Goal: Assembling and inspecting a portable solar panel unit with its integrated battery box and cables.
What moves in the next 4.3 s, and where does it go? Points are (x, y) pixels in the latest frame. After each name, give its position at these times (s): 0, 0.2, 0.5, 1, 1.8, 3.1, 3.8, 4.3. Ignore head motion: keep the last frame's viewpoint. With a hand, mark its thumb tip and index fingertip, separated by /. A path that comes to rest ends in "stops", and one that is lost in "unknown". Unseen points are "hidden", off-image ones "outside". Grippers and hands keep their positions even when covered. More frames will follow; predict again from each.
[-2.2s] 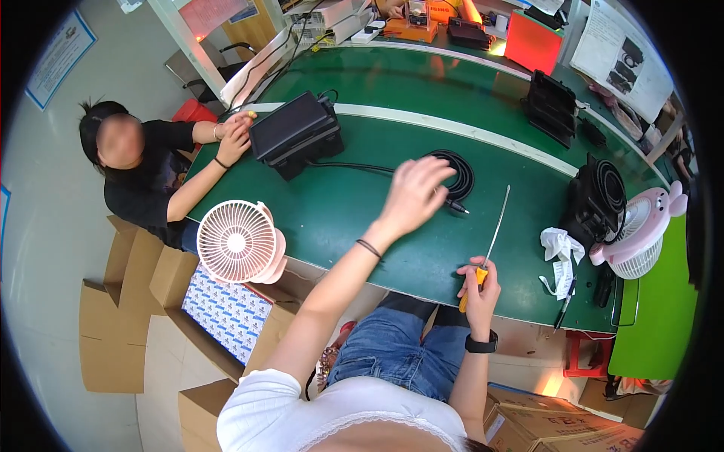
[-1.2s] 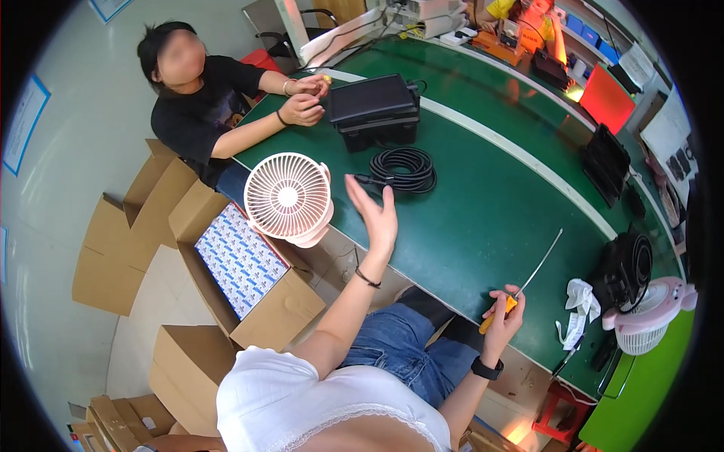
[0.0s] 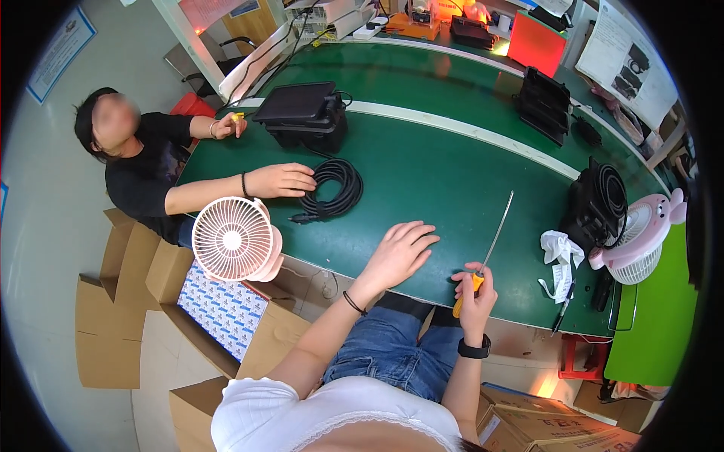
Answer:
yellow-handled screwdriver: (478, 277) (479, 275) (478, 276) (476, 277) (473, 276) (473, 276) (455, 264) (463, 269)
right hand: (466, 273)/(467, 266) (466, 274)/(466, 267) (466, 274)/(466, 267) (464, 275)/(464, 269) (463, 276)/(463, 269) (461, 275)/(462, 268) (445, 272)/(448, 261) (451, 274)/(456, 264)

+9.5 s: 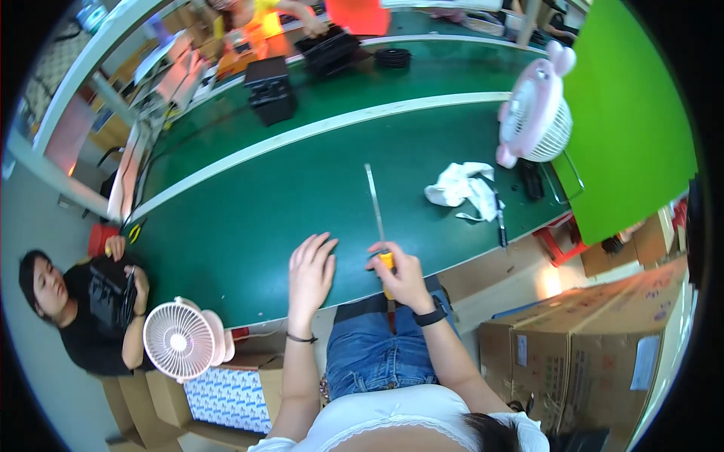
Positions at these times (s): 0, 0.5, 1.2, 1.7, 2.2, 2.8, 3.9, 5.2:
yellow-handled screwdriver: (384, 252) (388, 252) (393, 252) (392, 246) (402, 240) (427, 229) (426, 241) (425, 242)
black solar panel battery box: (270, 90) (270, 90) (257, 96) (244, 102) (301, 168) (359, 228) (350, 250) (351, 246)
left hand: (331, 257)/(333, 241) (333, 256)/(333, 241) (268, 115)/(251, 105) (260, 131)/(254, 136) (328, 214)/(320, 221) (327, 255)/(311, 188) (287, 209)/(253, 179) (356, 329)/(356, 318)
right hand: (376, 259)/(372, 248) (377, 259)/(373, 251) (379, 258)/(379, 253) (378, 252)/(377, 247) (390, 243)/(387, 237) (414, 237)/(414, 223) (404, 265)/(417, 239) (406, 262)/(418, 236)

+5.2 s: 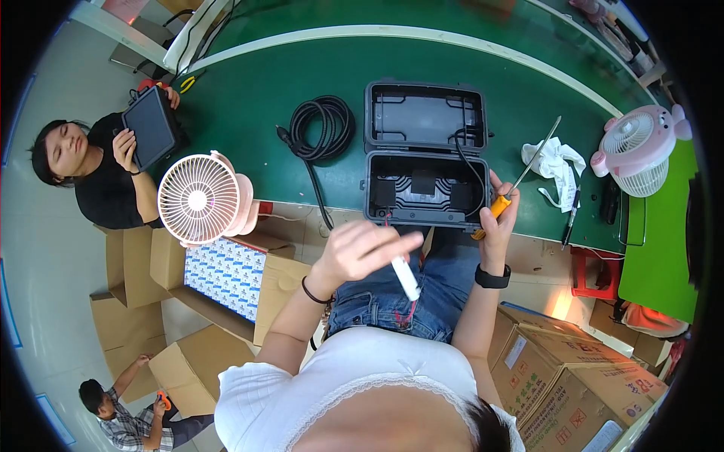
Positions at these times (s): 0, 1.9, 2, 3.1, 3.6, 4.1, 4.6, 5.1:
yellow-handled screwdriver: (506, 197) (536, 159) (534, 160) (522, 163) (522, 163) (503, 198) (516, 191) (505, 164)
black solar panel battery box: (427, 164) (442, 151) (441, 152) (428, 138) stops
left hand: (403, 250)/(413, 239) (427, 207)/(436, 164) (428, 208)/(434, 160) (404, 176)/(367, 154) (382, 161)/(384, 155) (386, 144)/(358, 103) (388, 145)/(362, 108) (393, 153)/(359, 109)
right hand: (481, 207)/(499, 188) (514, 174)/(529, 154) (520, 175)/(528, 153) (486, 162)/(512, 160) (489, 159)/(513, 159) (471, 189)/(491, 191) (472, 189)/(503, 188) (473, 164)/(495, 164)

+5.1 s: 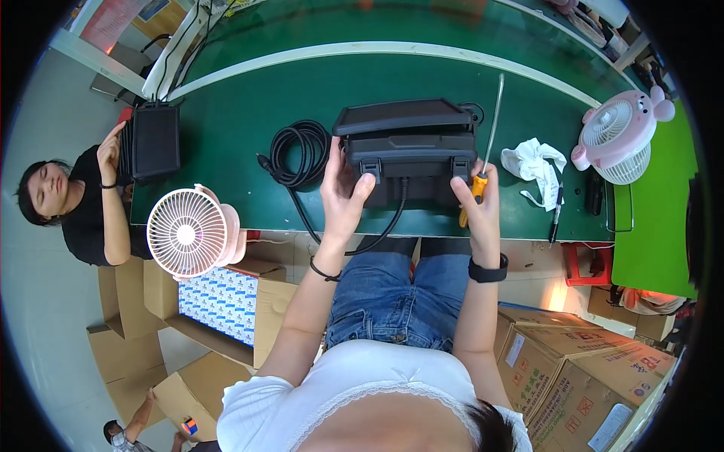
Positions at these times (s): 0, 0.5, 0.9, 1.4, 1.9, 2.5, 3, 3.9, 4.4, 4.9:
yellow-handled screwdriver: (483, 173) (478, 171) (478, 189) (440, 205) (438, 205) (432, 212) (418, 216) (415, 217) (420, 232) (503, 191)
black solar panel battery box: (407, 153) (409, 139) (407, 117) (403, 114) (408, 112) (409, 112) (411, 110) (409, 111) (404, 118) (406, 168)
left hand: (372, 174)/(335, 133) (403, 165)/(392, 122) (417, 126)/(419, 77) (388, 92)/(397, 66) (382, 92)/(396, 66) (376, 93)/(393, 64) (371, 90)/(387, 58) (365, 100)/(387, 65) (351, 109)/(370, 74) (397, 196)/(416, 189)
right hand: (452, 176)/(474, 173) (449, 167)/(467, 169) (460, 194)/(479, 176) (448, 222)/(449, 196) (441, 220)/(445, 199) (428, 229)/(425, 207) (418, 231)/(422, 208) (412, 230)/(418, 208) (419, 253)/(411, 233) (479, 184)/(495, 187)

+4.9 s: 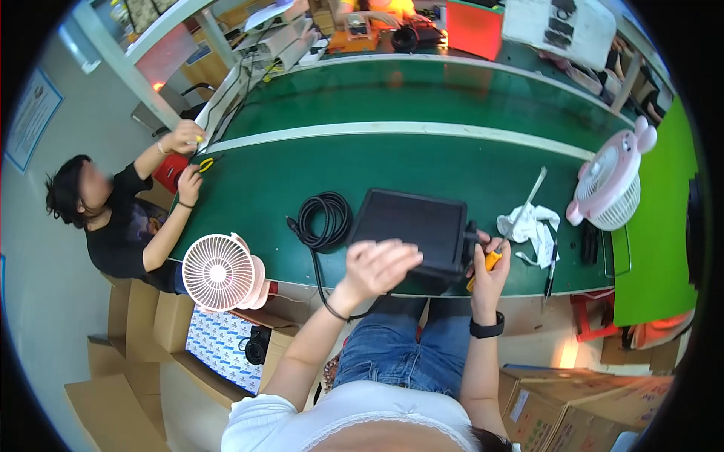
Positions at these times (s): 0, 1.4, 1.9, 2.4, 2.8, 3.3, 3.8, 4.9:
yellow-handled screwdriver: (498, 251) (487, 234) (467, 243) (412, 257) (405, 257) (398, 270) (419, 264) (386, 284)
black solar panel battery box: (409, 234) (263, 159) stops
left hand: (403, 258)/(418, 252) (302, 174)/(289, 148) (428, 194)/(431, 191) (443, 223)/(445, 220) (439, 216)/(441, 213) (443, 220)/(445, 216) (417, 196)/(418, 198) (393, 181)/(393, 180)
right hand: (476, 247)/(490, 248) (470, 235)/(475, 233) (437, 246)/(455, 240) (392, 270)/(411, 252) (390, 270)/(409, 254) (395, 270)/(402, 264) (403, 261)/(411, 256) (394, 279)/(399, 275)

